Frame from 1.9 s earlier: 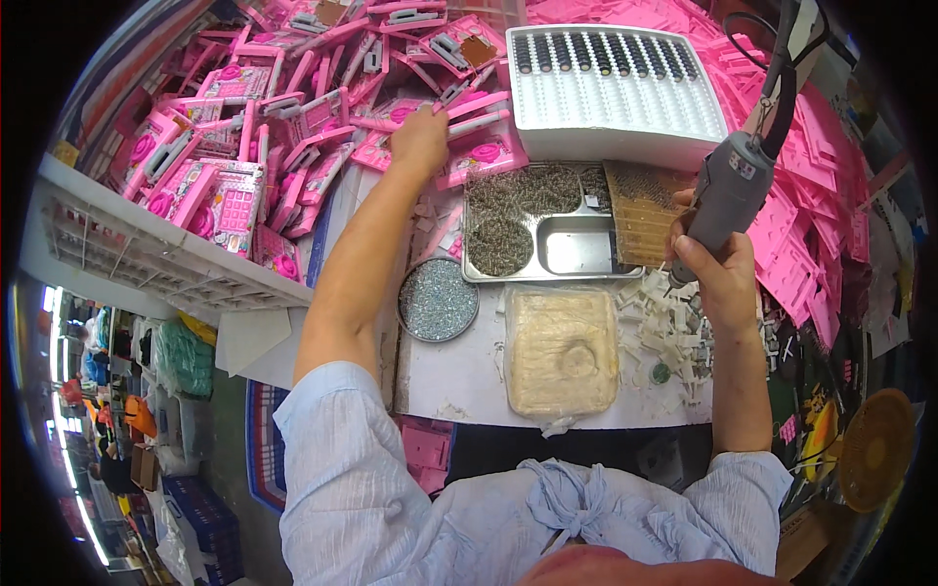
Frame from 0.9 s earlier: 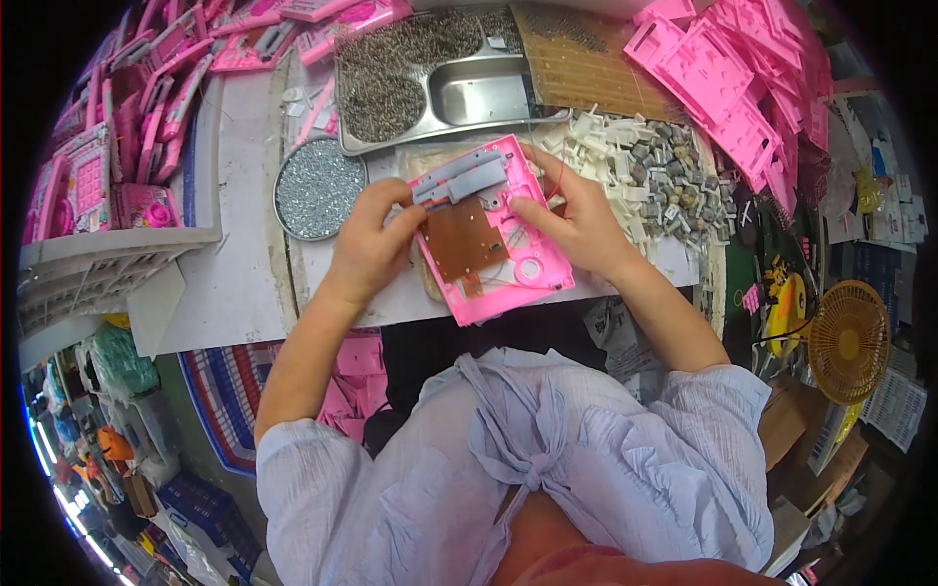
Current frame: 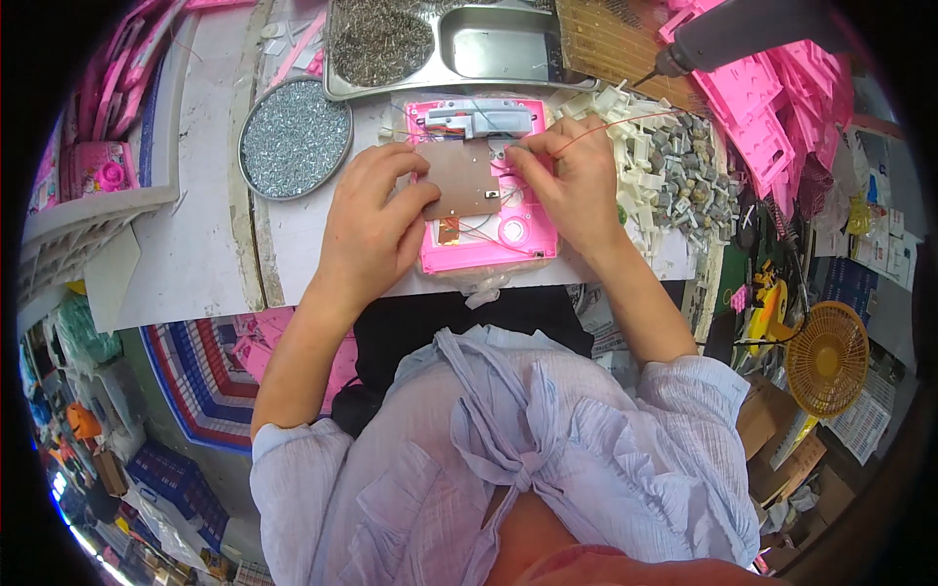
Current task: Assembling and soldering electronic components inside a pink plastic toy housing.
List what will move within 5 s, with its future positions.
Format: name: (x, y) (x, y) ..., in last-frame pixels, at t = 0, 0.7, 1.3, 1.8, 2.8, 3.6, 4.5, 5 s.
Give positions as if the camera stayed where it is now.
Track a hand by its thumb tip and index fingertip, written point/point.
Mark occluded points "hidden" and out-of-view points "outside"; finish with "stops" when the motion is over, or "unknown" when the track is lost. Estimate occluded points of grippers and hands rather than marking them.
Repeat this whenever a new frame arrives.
left hand: (413, 210)/(428, 191) (426, 222)/(433, 207) (422, 225)/(433, 209) (419, 228)/(425, 214) (499, 266)/(510, 236) (443, 325)/(444, 316) (434, 284)/(431, 268) (439, 290)/(436, 274)
right hand: (518, 156)/(524, 145) (531, 162)/(531, 149) (535, 161)/(536, 152) (522, 168)/(517, 155) (550, 270)/(529, 255) (450, 285)/(445, 263) (516, 203)/(508, 172) outside

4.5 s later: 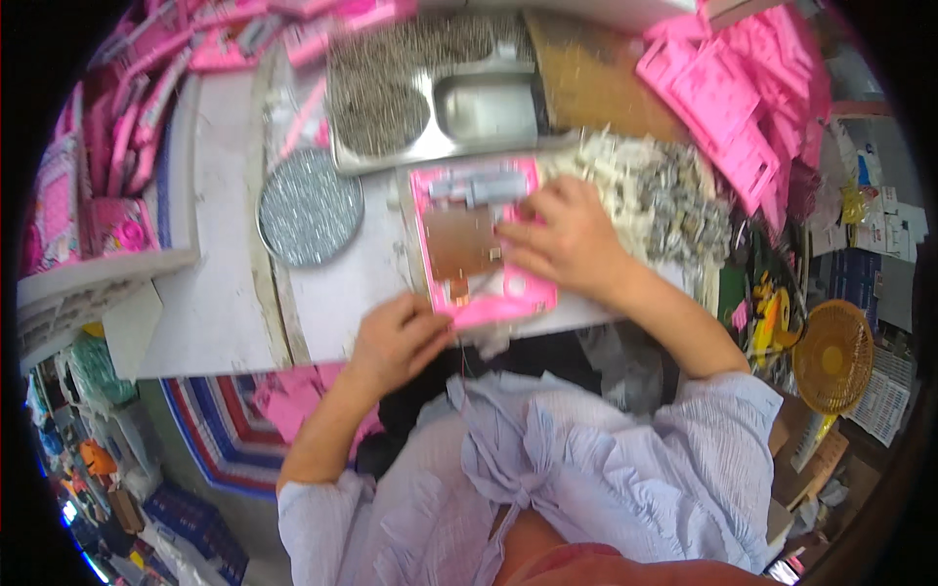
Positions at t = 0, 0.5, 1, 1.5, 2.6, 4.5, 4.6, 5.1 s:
left hand: (447, 336)/(443, 322) (452, 340)/(448, 327) (454, 344)/(451, 331) (453, 337)/(447, 323) (443, 331)/(439, 318) (448, 76)/(450, 61) (442, 68)/(442, 52) (483, 114)/(480, 101)
right hand: (515, 256)/(506, 227) outside outside outside (524, 277)/(522, 267) (618, 245)/(628, 236) (614, 244)/(625, 235) (600, 244)/(599, 227)

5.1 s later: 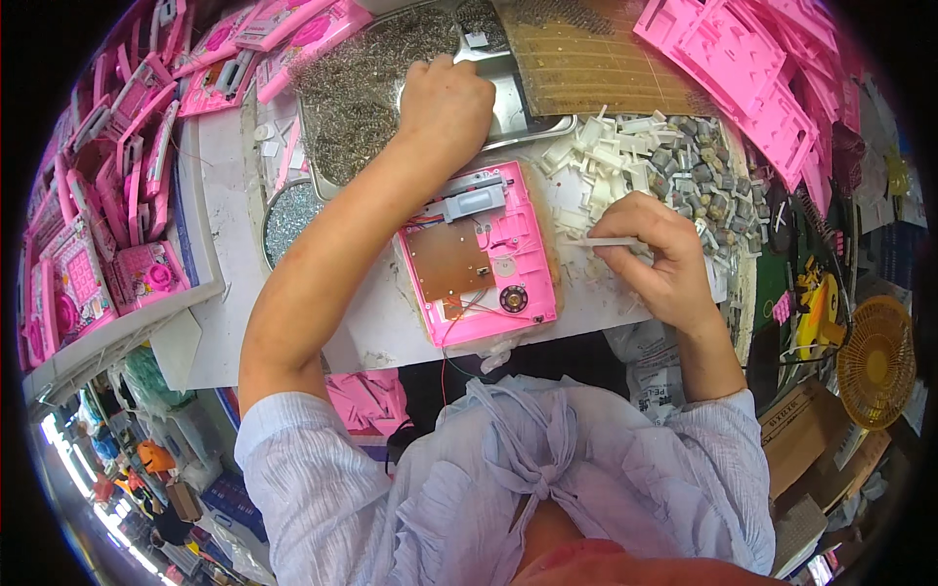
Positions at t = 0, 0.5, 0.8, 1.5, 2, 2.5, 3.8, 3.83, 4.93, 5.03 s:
white plastic lever: (613, 242) (541, 297) (532, 328) (598, 311) (601, 303) (566, 267) (519, 263) stops
small gray motor: hidden hidden hidden hidden hidden hidden (689, 146) (685, 146) (650, 262) (662, 256)
left hand: (473, 109)/(468, 96) (495, 298)/(509, 290) (489, 326)/(508, 321) (520, 253)/(509, 246) (517, 256)/(516, 249) (493, 253)/(483, 244) (483, 266)/(479, 265) (483, 267)/(479, 265) (641, 200)/(626, 193) (664, 126)/(651, 120)
right hand: (604, 250)/(600, 232) (565, 312)/(555, 279) (564, 338)/(547, 318) (605, 326)/(602, 297) (606, 320)/(605, 288) (580, 283)/(578, 256) (684, 152)/(692, 132) (680, 150)/(688, 131) (642, 293)/(637, 224) (653, 286)/(648, 218)

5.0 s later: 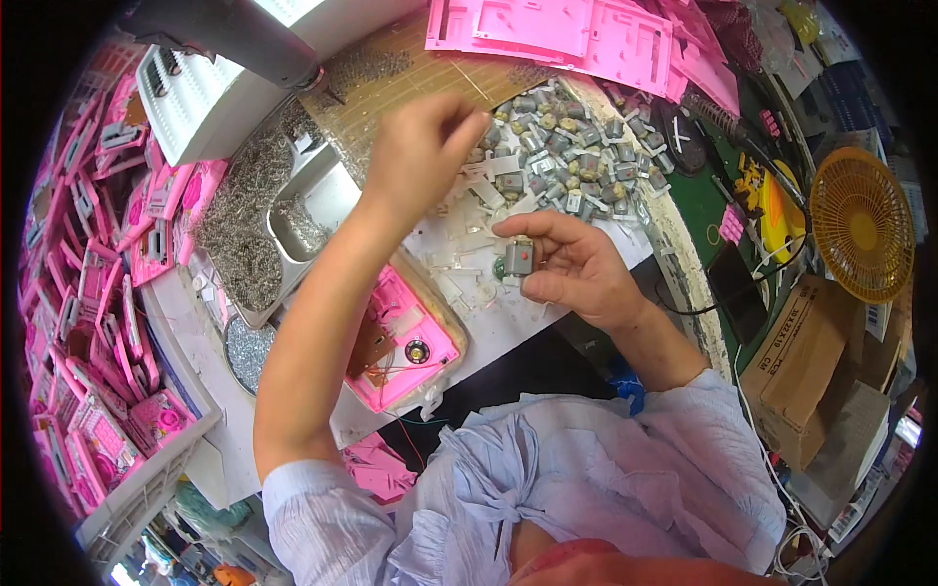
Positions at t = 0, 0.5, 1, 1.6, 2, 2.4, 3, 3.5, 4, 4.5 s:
small gray motor: (519, 258) (564, 251) (533, 260) (516, 260) (440, 346) (442, 356) (440, 379) (442, 357) (388, 290) (383, 292)
left hand: (483, 126)/(473, 125) (504, 78)/(497, 69) (500, 62)/(493, 60) (439, 366)/(435, 356) (447, 368)/(429, 354) (442, 372)/(421, 359) (435, 380)/(420, 375) (424, 371)/(399, 356) (427, 371)/(412, 341) (364, 348)/(355, 347)
right hand: (520, 292)/(491, 229) (562, 284)/(541, 222) (548, 276)/(524, 238) (533, 268)/(501, 246) (456, 368)/(424, 329) (461, 367)/(427, 338) (471, 382)/(447, 382) (470, 354)/(444, 352) (411, 286)/(390, 268) (403, 278)/(383, 268)

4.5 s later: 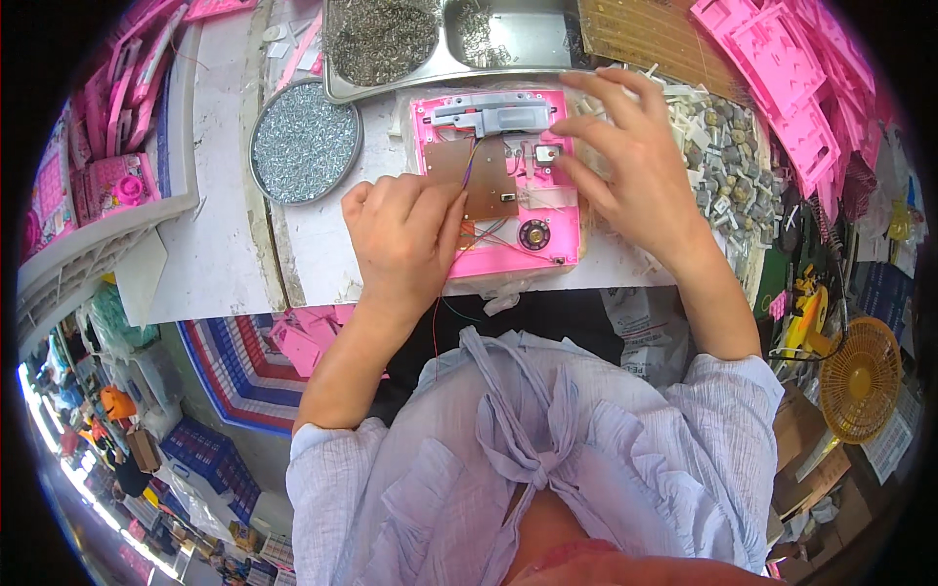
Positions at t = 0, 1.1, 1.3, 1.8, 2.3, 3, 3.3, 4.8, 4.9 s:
black soldering iron: hidden hidden hidden hidden (838, 307) (673, 235) (669, 229) (674, 258) (675, 258)
left hand: (457, 198)/(453, 191) (483, 188)/(486, 154) (521, 168)/(531, 147) (495, 156)/(501, 148) (528, 163)/(522, 153) (532, 169)/(530, 157) stops
right hand: (567, 156)/(562, 131) (523, 164)/(520, 151) (544, 171)/(546, 155) (709, 229)/(717, 224) (835, 299)/(833, 300) (637, 244)/(658, 217) (635, 238)/(655, 213) (632, 252)/(661, 235) (634, 252)/(664, 234)

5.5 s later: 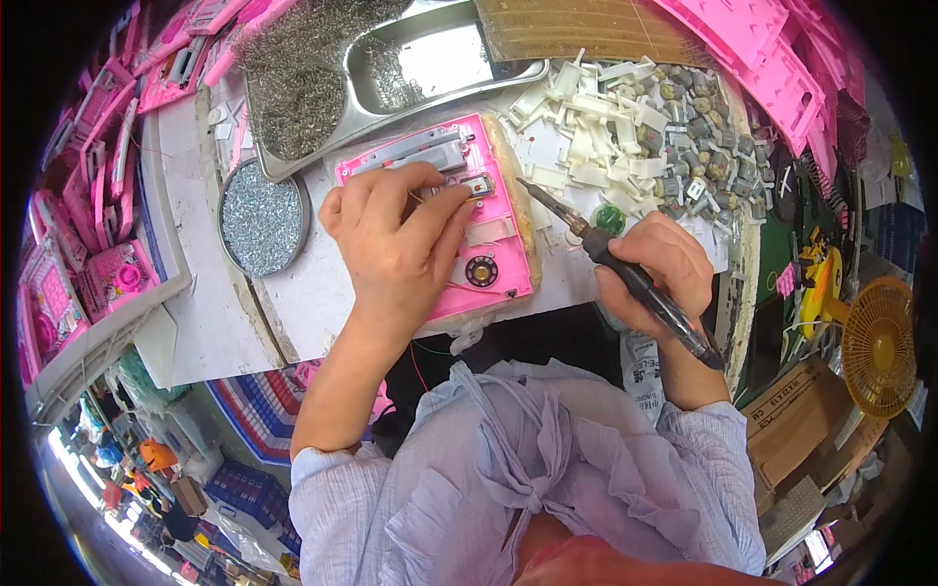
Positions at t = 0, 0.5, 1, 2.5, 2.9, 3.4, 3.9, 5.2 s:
black soldering iron: (624, 271) (610, 255) (598, 252) (603, 266) (606, 246) (536, 174) (462, 125) (547, 252)
left hand: (461, 208)/(455, 195) (462, 195)/(463, 179) (461, 196)/(463, 184) (434, 201)/(420, 173) (367, 217)/(359, 210) (409, 177)/(409, 167) (414, 180)/(422, 177) (416, 195)/(409, 197)
right hand: (593, 263)/(617, 242) (577, 248)/(599, 222) (566, 249)/(586, 223) (574, 255)/(593, 238) (580, 246)/(609, 225) (500, 213)/(514, 141) (425, 163)/(419, 87) (522, 255)/(526, 226)

